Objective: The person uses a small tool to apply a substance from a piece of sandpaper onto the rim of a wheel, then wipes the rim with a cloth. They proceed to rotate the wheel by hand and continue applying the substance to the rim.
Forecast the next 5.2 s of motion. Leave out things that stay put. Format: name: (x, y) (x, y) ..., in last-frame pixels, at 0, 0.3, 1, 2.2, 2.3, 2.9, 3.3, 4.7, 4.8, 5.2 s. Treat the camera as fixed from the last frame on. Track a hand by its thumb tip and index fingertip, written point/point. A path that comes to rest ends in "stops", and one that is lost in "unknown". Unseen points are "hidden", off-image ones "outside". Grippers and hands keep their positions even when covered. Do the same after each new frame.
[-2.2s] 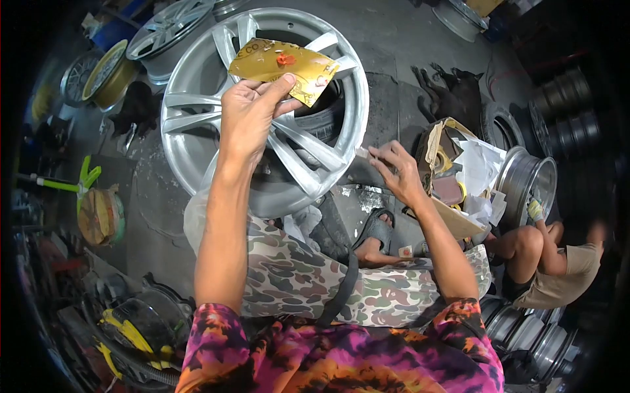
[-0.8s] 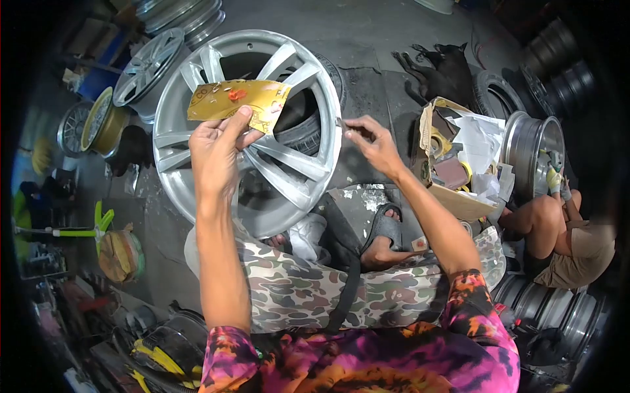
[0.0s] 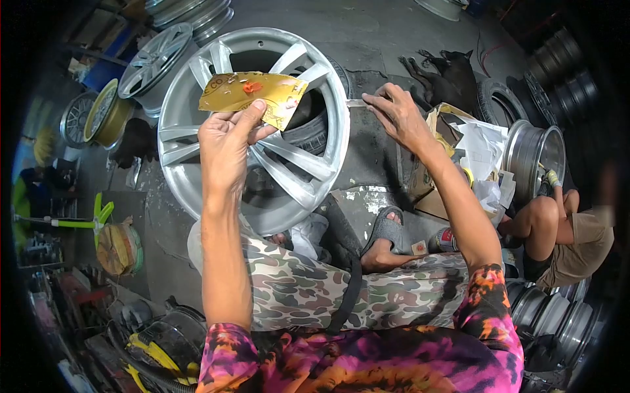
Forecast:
gold sandpaper piece with filler: (253, 96) (258, 97) (301, 108) (269, 103) (267, 103) (261, 103) (262, 104) (274, 111) (277, 111) (279, 110)
small putty knife: (362, 103) (358, 147) (350, 134) (363, 113) (359, 102) (360, 108) (357, 105) (365, 115) (365, 110) (360, 75)
left hand: (260, 101)/(260, 94) (265, 101)/(266, 92) (302, 117)/(304, 109) (272, 107)/(271, 98) unknown
right hand: (375, 111)/(367, 96) (373, 158)/(365, 141) (368, 144)/(360, 128) (376, 120)/(368, 107) (374, 108)/(365, 93) (377, 112)/(365, 99) (383, 114)/(363, 97) (364, 121)/(359, 113) (366, 116)/(362, 108) (368, 78)/(360, 69)

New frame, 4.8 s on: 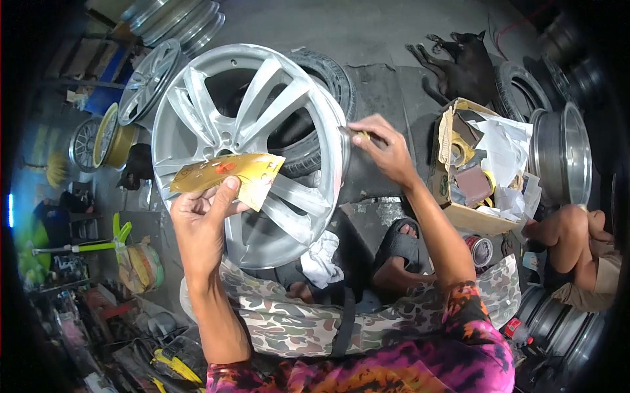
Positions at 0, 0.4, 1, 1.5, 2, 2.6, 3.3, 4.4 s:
gold sandpaper piece with filler: (229, 174) (230, 173) (233, 175) (236, 175) (241, 166) (263, 182) (503, 227) (509, 247)
small putty knife: (355, 133) (342, 90) (357, 103) (339, 116) (348, 191) (483, 166) (531, 291) (506, 324)
left hand: (232, 180)/(231, 165) (233, 180)/(231, 165) (240, 180)/(239, 164) (245, 179)/(241, 164) (250, 175)/(248, 158) (262, 217)/(269, 193) (522, 303)/(526, 275) (526, 307)/(524, 282)
right hand: (357, 140)/(351, 130) (352, 93)/(342, 82) (368, 112)/(361, 105) (342, 118)/(332, 120) (359, 186)/(351, 183) (472, 181)/(471, 176) (527, 306)/(536, 297) (502, 328)/(513, 330)

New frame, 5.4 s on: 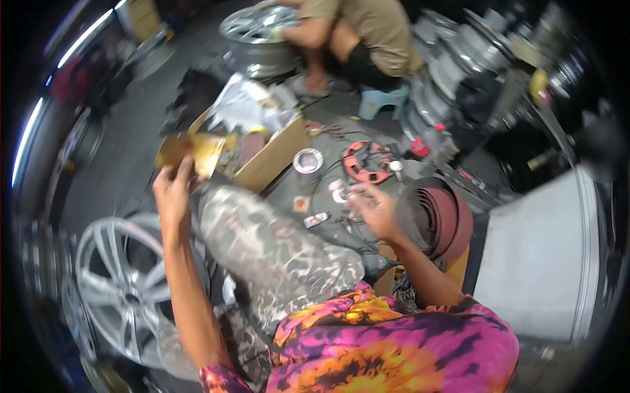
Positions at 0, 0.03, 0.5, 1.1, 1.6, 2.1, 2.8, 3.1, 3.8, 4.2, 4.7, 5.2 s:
gold sandpaper piece with filler: (192, 151) (189, 156) (226, 216) (240, 214) stops
small putty knife: (352, 195) (346, 187) (300, 129) (265, 89) (225, 85) (230, 122) (174, 189) (179, 215) hidden hidden hidden hidden
white cloth: (229, 290) (229, 290) (229, 290) (229, 290) (230, 293) (238, 295) (141, 234) (131, 238) (138, 268) (190, 331) (194, 341) (196, 347)
left hand: (188, 157)/(191, 157) (185, 163)/(187, 163) (224, 221)/(225, 220) (234, 261)/(234, 264) (233, 277)/(237, 283) (263, 295)/(258, 296) (150, 222)/(156, 206) (163, 230)/(144, 219) (179, 254)/(182, 250) (245, 349)/(240, 341) (249, 372)/(248, 357) (251, 389)/(246, 378)
right hand: (353, 197)/(350, 191) (351, 191)/(348, 185) (303, 135)/(301, 133) (270, 97)/(265, 91) (230, 97)/(229, 94) (226, 138)/(234, 133) (178, 190)/(189, 195) (179, 219)/(186, 221) (198, 253)/(196, 249) (244, 321)/(242, 315) (259, 343)/(244, 339) (258, 348)/(250, 341)

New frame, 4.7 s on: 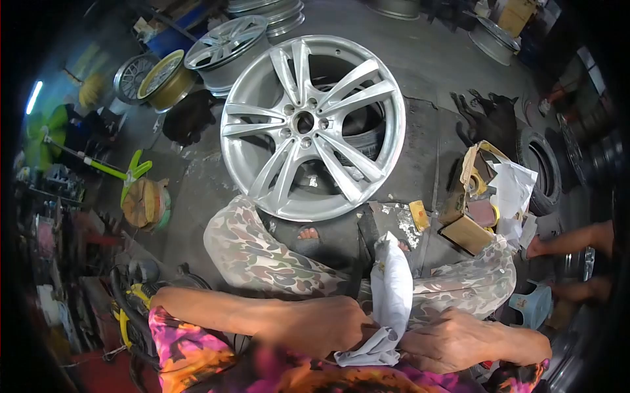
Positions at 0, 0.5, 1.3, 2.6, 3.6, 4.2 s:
small putty knife: hidden hidden (530, 290) (529, 306) (532, 304) (524, 288)
white cloth: (388, 300) (380, 309) (478, 249) (488, 235) (499, 228) (545, 215)
left hand: (347, 345)/(366, 339) (341, 364)/(349, 352) (468, 247)/(489, 243) (484, 226)/(494, 227) (489, 232)/(509, 229) (571, 195)/(588, 180)
right hand: (411, 362)/(404, 344) (409, 366)/(409, 353) (521, 309)/(523, 300) (524, 310)/(522, 306) (526, 314)/(524, 303) (531, 291)/(522, 264)

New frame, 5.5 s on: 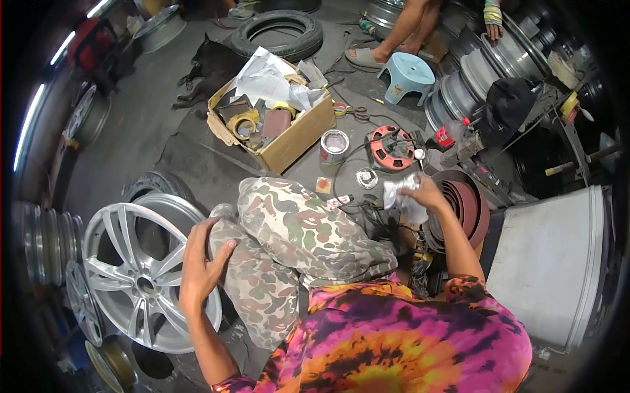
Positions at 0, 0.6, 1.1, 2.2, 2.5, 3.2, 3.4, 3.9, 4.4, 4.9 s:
white cloth: (404, 196) (391, 214) stops
round metal can lid: (366, 178) (365, 176) (360, 184) (330, 144) (331, 145) (335, 143) stops
left hand: (232, 246)/(217, 221) (237, 235)/(220, 215) (235, 225)/(220, 210) (230, 227)/(212, 216) (224, 248)/(205, 231) (216, 324)/(203, 315) (226, 325)/(209, 318) (209, 326)/(194, 310) (213, 317)/(205, 309) (237, 289)/(238, 290)
right hand: (401, 192)/(411, 180) (360, 190)/(368, 181) (364, 183)/(359, 170) (325, 154)/(341, 142) (335, 155)/(348, 143) (346, 165)/(348, 160) (347, 170)/(347, 161) (344, 175)/(345, 166) (319, 152)/(322, 148) (307, 152)/(310, 146)

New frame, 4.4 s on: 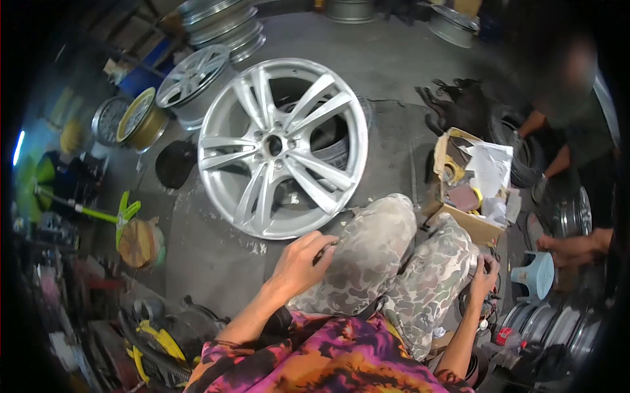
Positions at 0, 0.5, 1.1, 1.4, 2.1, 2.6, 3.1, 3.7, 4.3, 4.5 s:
left hand: (331, 249)/(334, 239) (386, 267)/(385, 267) (402, 249)/(388, 256) (404, 245)/(391, 253) (403, 246)/(390, 255) (401, 249)/(388, 256) stops
right hand: (480, 258)/(483, 258) (498, 260)/(500, 259) (491, 253)/(494, 254) (489, 253)/(492, 254) (490, 254)/(493, 255) stops

